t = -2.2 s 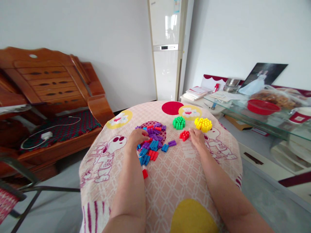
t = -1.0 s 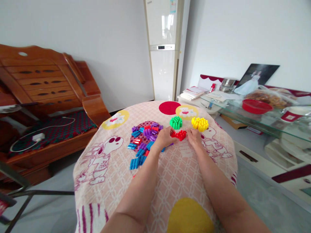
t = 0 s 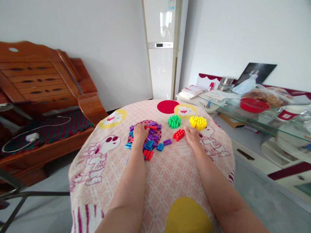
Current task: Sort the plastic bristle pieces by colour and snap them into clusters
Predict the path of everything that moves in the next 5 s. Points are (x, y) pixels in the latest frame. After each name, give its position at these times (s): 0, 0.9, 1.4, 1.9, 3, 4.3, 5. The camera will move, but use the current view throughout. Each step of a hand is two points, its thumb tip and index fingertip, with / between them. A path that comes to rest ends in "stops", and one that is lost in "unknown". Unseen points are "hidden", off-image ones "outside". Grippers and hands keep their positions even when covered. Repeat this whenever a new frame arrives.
red bristle piece: (146, 127) (174, 131) (175, 132) hidden hidden hidden hidden
red bristle piece: (134, 141) (134, 141) (134, 141) (134, 141) (185, 134) hidden hidden
red bristle piece: (148, 155) (148, 155) (148, 155) (148, 155) (148, 155) (154, 147) (165, 137)
left hand: (147, 128)/(147, 127) (173, 130)/(174, 130) (160, 126)/(161, 121) (136, 133)/(136, 131) (183, 134)/(185, 135) (152, 149)/(156, 148) (161, 134)/(160, 132)

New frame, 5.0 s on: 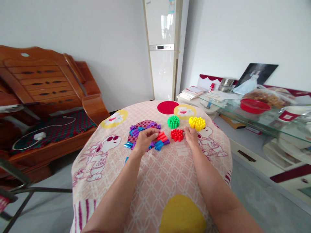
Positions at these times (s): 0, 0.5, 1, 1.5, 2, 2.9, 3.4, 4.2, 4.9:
red bristle piece: (162, 137) (139, 127) (143, 127) (160, 131) (164, 133) (170, 137) (171, 137) (171, 137) hidden
red bristle piece: (152, 129) (152, 129) (152, 129) (152, 129) (152, 129) (152, 129) (152, 129) (152, 129) (160, 128)
blue bristle piece: hidden (146, 135) (147, 134) (163, 138) (161, 141) (161, 156) stops
left hand: (158, 134)/(158, 132) (140, 128)/(139, 127) (141, 129)/(139, 126) (158, 133)/(158, 130) (163, 135)/(163, 134) (166, 132)/(167, 134) (167, 136)/(169, 133) (171, 141)/(170, 132) (158, 130)/(161, 125)
right hand: (185, 127)/(182, 131) (185, 127)/(182, 133) (186, 126)/(184, 133) (162, 139)/(167, 142) (163, 141)/(170, 143) (185, 127)/(184, 133) (185, 127)/(183, 132) stops

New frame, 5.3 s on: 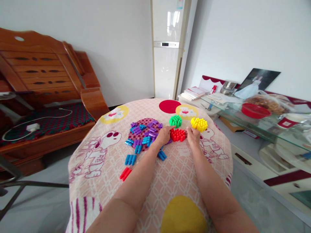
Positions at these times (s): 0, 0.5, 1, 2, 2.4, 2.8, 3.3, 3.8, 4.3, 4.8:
red bristle piece: (125, 173) (125, 173) (125, 173) (178, 139) (177, 139) (177, 139) hidden hidden hidden hidden
left hand: (168, 132)/(175, 128) (163, 129)/(170, 120) (130, 146)/(129, 148) (176, 140)/(177, 142) (175, 137)/(176, 136) (139, 130)/(140, 130) (142, 139)/(143, 137) (126, 127)/(126, 126) (130, 126)/(129, 126) (127, 127)/(125, 128)
right hand: (187, 127)/(184, 132) (188, 127)/(184, 131) (188, 128)/(184, 130) (188, 128)/(184, 131) (188, 128)/(184, 131) (188, 128)/(184, 131) (188, 128)/(185, 131) (188, 128)/(185, 131) (191, 128)/(188, 131) (130, 165)/(132, 160)

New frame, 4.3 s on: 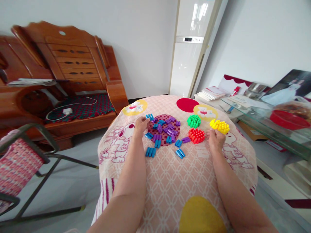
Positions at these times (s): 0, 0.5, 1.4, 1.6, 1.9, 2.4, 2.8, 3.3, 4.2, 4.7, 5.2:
blue bristle piece: (150, 117) (146, 119) (161, 116) (169, 120) (176, 128) (222, 137) (226, 140) stops
blue bristle piece: (151, 152) (149, 152) (227, 139) (228, 142) stops
blue bristle piece: hidden hidden (154, 126) (154, 126) (154, 126) (154, 126) (154, 126) (154, 127) (188, 138) (197, 143) (199, 145)
left hand: (150, 120)/(149, 120) (147, 120)/(145, 121) (160, 120)/(158, 117) (168, 123)/(166, 121) (173, 131)/(173, 126) (155, 117)/(154, 116) (147, 117)/(145, 116) (152, 125)/(152, 125) (185, 139)/(187, 135) (196, 149)/(200, 142) (198, 149)/(201, 146)
right hand: (211, 129)/(207, 132) (151, 156)/(152, 152) (229, 138)/(229, 139) (207, 132)/(204, 133) (178, 129)/(176, 129) (226, 140)/(224, 140) (229, 142)/(228, 143) (213, 147)/(212, 151) (195, 141)/(193, 138) (200, 142)/(199, 146) (204, 145)/(202, 144)

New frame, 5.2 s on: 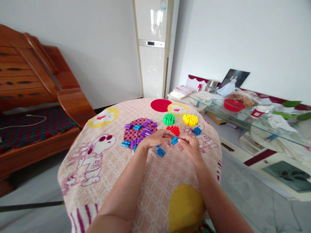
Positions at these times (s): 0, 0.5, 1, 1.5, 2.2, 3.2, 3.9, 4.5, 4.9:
blue bristle piece: (174, 140) (204, 129) (200, 129) (200, 129) hidden hidden hidden hidden hidden
blue bristle piece: (137, 127) (137, 127) (137, 127) (137, 127) (144, 125) (205, 134) (202, 133) stops
left hand: (173, 144)/(177, 141) (145, 123)/(145, 121) (124, 124)/(124, 122) (126, 131)/(127, 130) (146, 129)/(144, 124) (168, 132)/(171, 126) (124, 139)/(122, 136) (126, 147)/(127, 143) (125, 147)/(126, 144)
right hand: (178, 139)/(177, 139) (206, 130)/(206, 131) (203, 127)/(203, 130) (194, 137)/(193, 140) (186, 142)/(185, 147) (204, 137)/(203, 134) (203, 137)/(201, 136) stops

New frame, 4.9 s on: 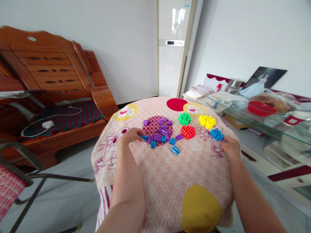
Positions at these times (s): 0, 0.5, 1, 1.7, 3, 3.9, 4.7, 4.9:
blue bristle piece: (144, 137) (171, 130) (215, 132) (219, 134) hidden hidden hidden hidden
blue bristle piece: (153, 144) (153, 144) (153, 144) (153, 144) (153, 144) (165, 136) (213, 132) (214, 132)
purple bristle piece: hidden hidden hidden (152, 138) (152, 138) (159, 137) (155, 130) (156, 131)
left hand: (143, 141)/(144, 137) (170, 132)/(169, 129) (185, 135)/(186, 132) (159, 121)/(158, 119) (143, 127)/(142, 127) (158, 136)/(161, 132) (155, 129)/(154, 127) (156, 130)/(155, 128)
right hand: (219, 140)/(220, 140) (196, 141)/(193, 141) (217, 134)/(215, 135) (224, 131)/(223, 134) (163, 141)/(163, 143) (167, 134)/(166, 137) (213, 133)/(212, 134) (212, 133)/(212, 132)

